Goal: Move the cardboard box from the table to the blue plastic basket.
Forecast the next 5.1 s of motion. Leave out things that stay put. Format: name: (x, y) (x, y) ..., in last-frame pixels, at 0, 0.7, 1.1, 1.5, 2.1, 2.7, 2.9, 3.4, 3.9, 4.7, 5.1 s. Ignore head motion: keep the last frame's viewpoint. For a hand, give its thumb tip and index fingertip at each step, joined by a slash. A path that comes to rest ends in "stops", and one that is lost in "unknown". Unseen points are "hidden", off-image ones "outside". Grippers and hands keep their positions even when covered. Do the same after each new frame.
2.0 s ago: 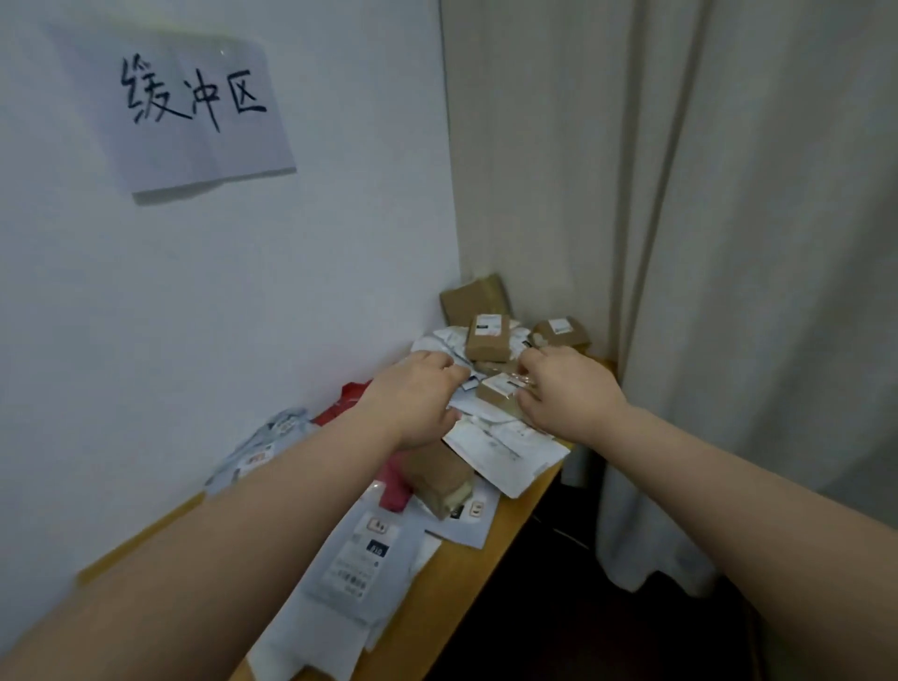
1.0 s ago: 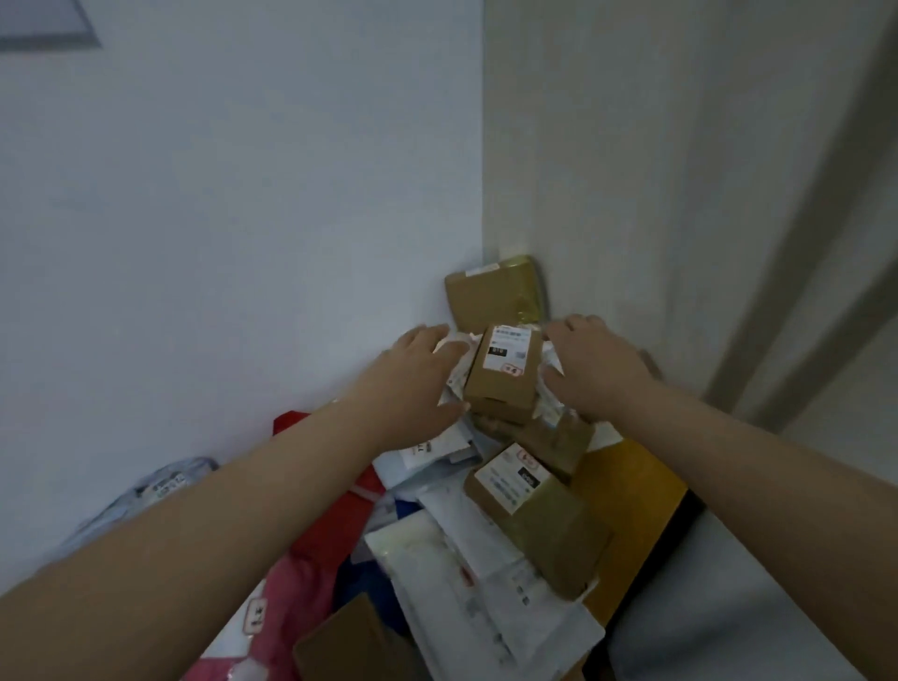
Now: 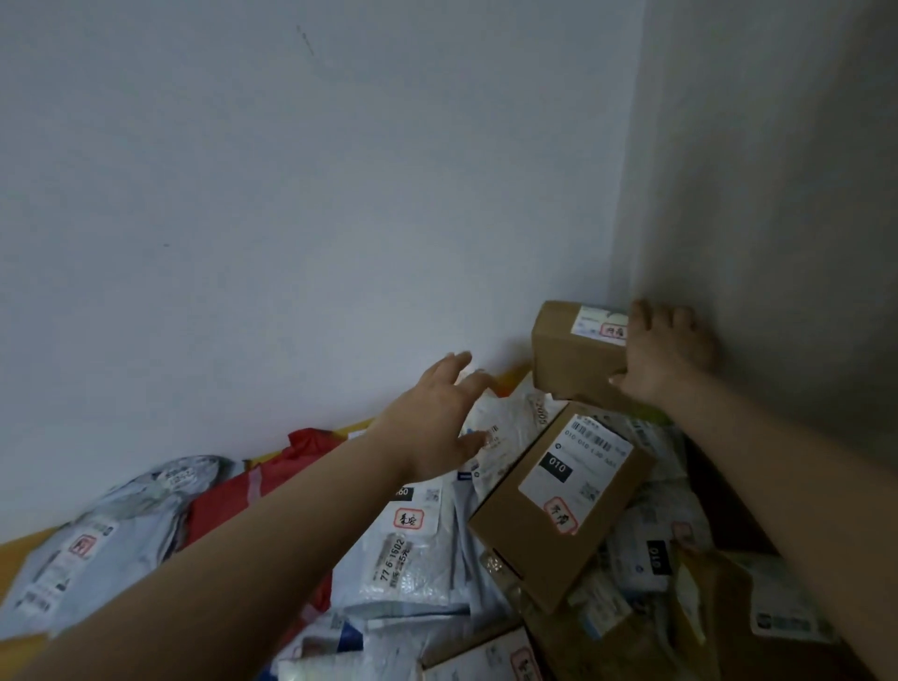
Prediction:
cardboard box with yellow tape and 7105 sticker: (603, 358) (340, 457) outside outside outside outside hidden outside outside outside outside
left hand: (487, 430)/(496, 368) (304, 524)/(271, 408) outside outside outside unknown
right hand: (606, 375)/(643, 296) (379, 496)/(362, 395) outside outside outside outside outside outside outside outside outside

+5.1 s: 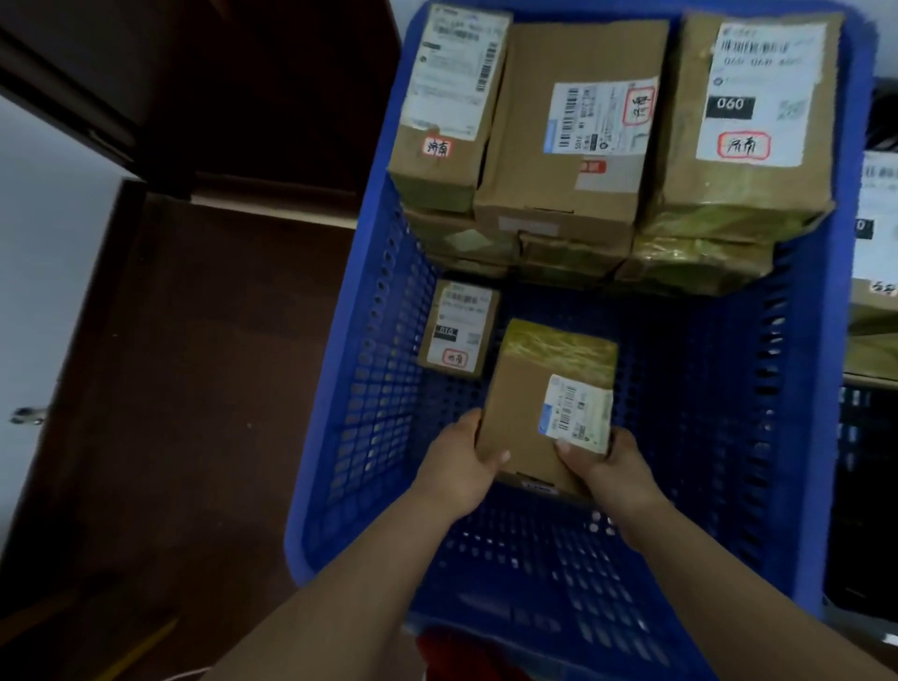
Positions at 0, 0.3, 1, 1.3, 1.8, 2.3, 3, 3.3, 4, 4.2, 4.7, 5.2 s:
cardboard box with yellow tape and 7105 sticker: (550, 407) (545, 396) (551, 356) (551, 354) (528, 352) (507, 342) (507, 342) (507, 342) hidden hidden hidden hidden
small cardboard box with white label: (459, 329) (459, 329) (462, 321) (465, 322) (474, 328) (463, 320) (455, 322) (439, 313) stops
left hand: (509, 447)/(492, 409) (504, 443)/(493, 407) (490, 352)/(429, 318) (497, 366)/(432, 310) (504, 375)/(435, 316) (488, 362)/(454, 310) (510, 371)/(494, 324) (609, 339)/(598, 306) unknown
right hand: (558, 440)/(593, 428) (551, 433)/(590, 417) (563, 395)/(599, 371) (567, 391)/(594, 360) (532, 387)/(550, 354) (521, 389)/(542, 357) (584, 409)/(598, 365) (647, 386)/(664, 321) unknown

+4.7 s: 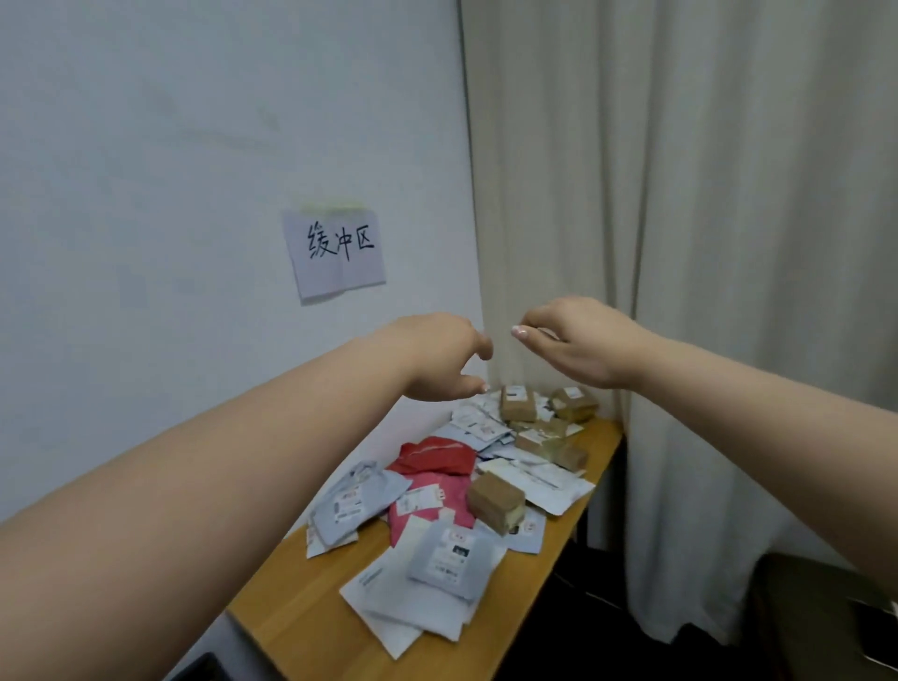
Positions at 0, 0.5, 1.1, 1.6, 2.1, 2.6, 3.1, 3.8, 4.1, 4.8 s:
plain cardboard box with 010 label: (516, 403) (516, 403) (516, 403) (516, 403) (520, 400) (516, 408) (502, 387) (476, 429) (464, 460) (425, 560)
left hand: (489, 379)/(493, 347) (538, 395)/(535, 369) (525, 369)/(521, 357) (527, 378)/(515, 370) (521, 399)/(507, 392) (519, 399)/(507, 407) (514, 382)/(497, 381) (487, 421)/(470, 432) (481, 451)/(466, 464) (444, 548)/(425, 576)
right hand: (510, 323)/(535, 346) (586, 344)/(604, 368) (580, 350)/(587, 362) (563, 366)/(565, 370) (542, 394)/(540, 396) (531, 397)/(530, 399) (524, 385)/(521, 372) (498, 418)/(493, 412) (485, 444)/(478, 442) (443, 533)/(435, 532)

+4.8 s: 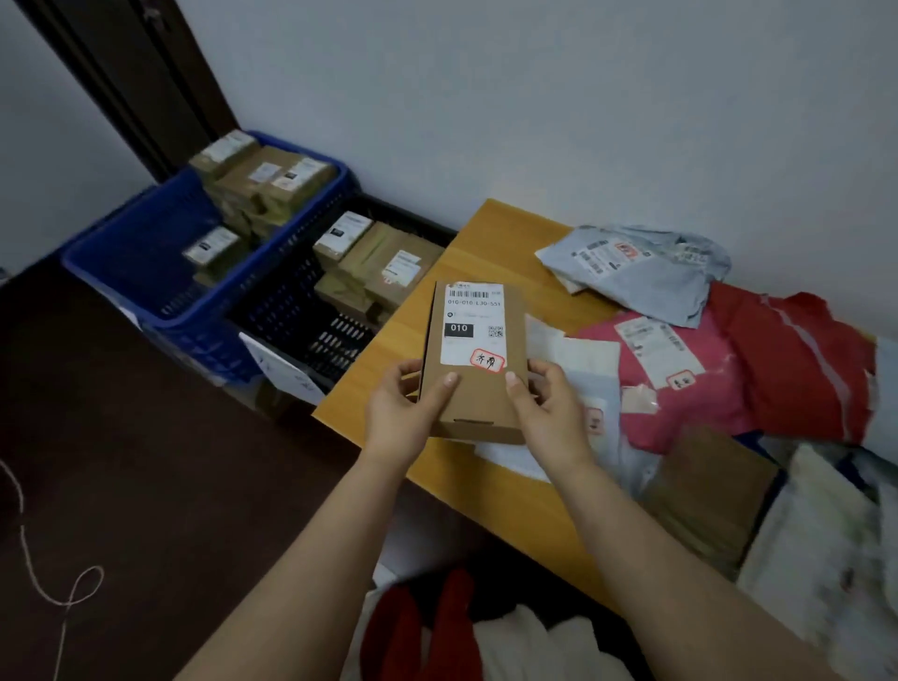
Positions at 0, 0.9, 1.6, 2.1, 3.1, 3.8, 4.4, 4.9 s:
plain cardboard box with 010 label: (474, 359) (251, 301) (200, 272) (191, 267) (237, 265) (231, 270) stops
left hand: (455, 372)/(426, 359) (166, 278)/(154, 281) (119, 229)/(115, 236) (115, 215)/(123, 219) (161, 240)/(176, 228) (131, 210)/(146, 210) (101, 177)/(121, 173) (93, 141)/(117, 139)
right hand: (507, 372)/(518, 362) (222, 282)/(237, 283) (154, 224)/(179, 232) (130, 224)/(162, 231) (182, 257)/(212, 243) (168, 232)/(200, 232) (153, 199)/(181, 206) (124, 161)/(146, 164)

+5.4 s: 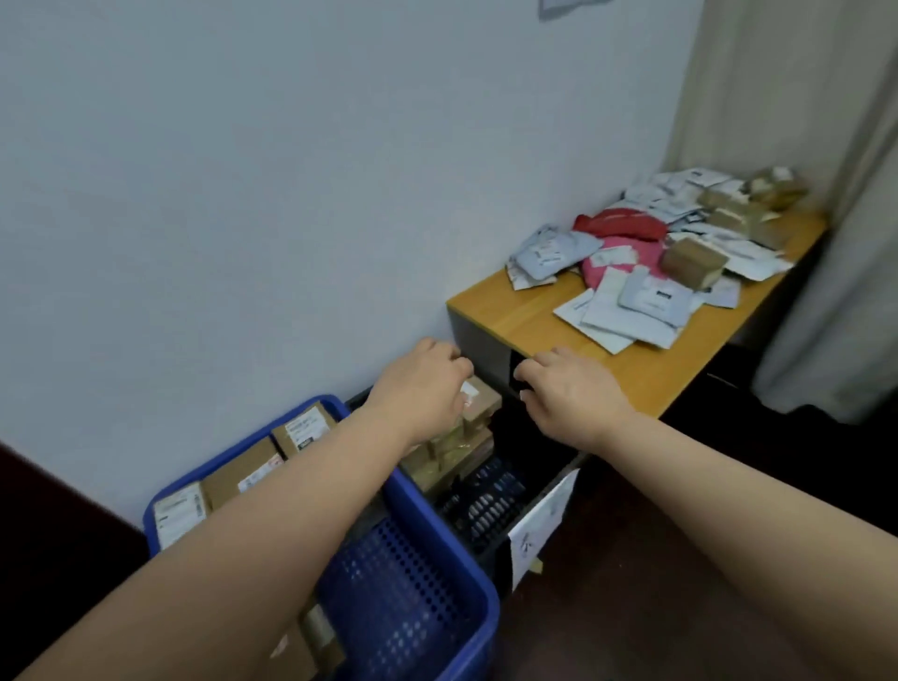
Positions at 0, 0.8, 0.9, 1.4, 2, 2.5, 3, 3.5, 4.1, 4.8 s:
taped cardboard box with 060 label: (747, 229) (747, 229) (747, 229) (747, 229) (747, 229) (752, 228) (741, 243) (742, 225) (723, 215) (726, 226)
left hand: (465, 386)/(467, 365) (857, 259)/(841, 243) (871, 257)/(854, 243) (838, 234)/(827, 221) (808, 198)/(791, 193) (771, 206)/(745, 199) (735, 214)/(704, 201) (748, 194)/(717, 182) (734, 170)/(727, 170) (733, 190)/(717, 193)
right hand: (519, 386)/(516, 375) outside/(890, 250) outside/(897, 251) (873, 230)/(871, 221) (828, 211)/(822, 207) (802, 227)/(795, 221) (789, 237)/(781, 233) (775, 208)/(772, 222) (762, 172)/(755, 184) (763, 174)/(759, 191)

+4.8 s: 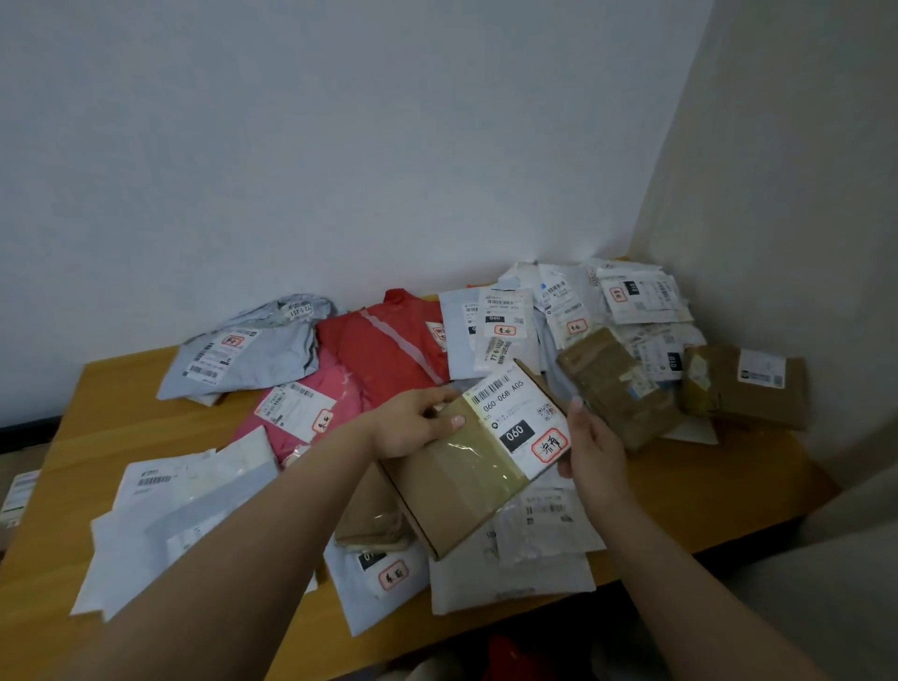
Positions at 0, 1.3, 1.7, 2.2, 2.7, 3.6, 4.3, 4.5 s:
taped cardboard box with 060 label: (474, 458) (351, 543) outside outside outside outside outside outside
left hand: (461, 414)/(465, 394) (323, 593)/(285, 571) outside outside outside outside outside outside
right hand: (570, 400)/(549, 430) (373, 551)/(385, 513) outside outside outside outside outside outside

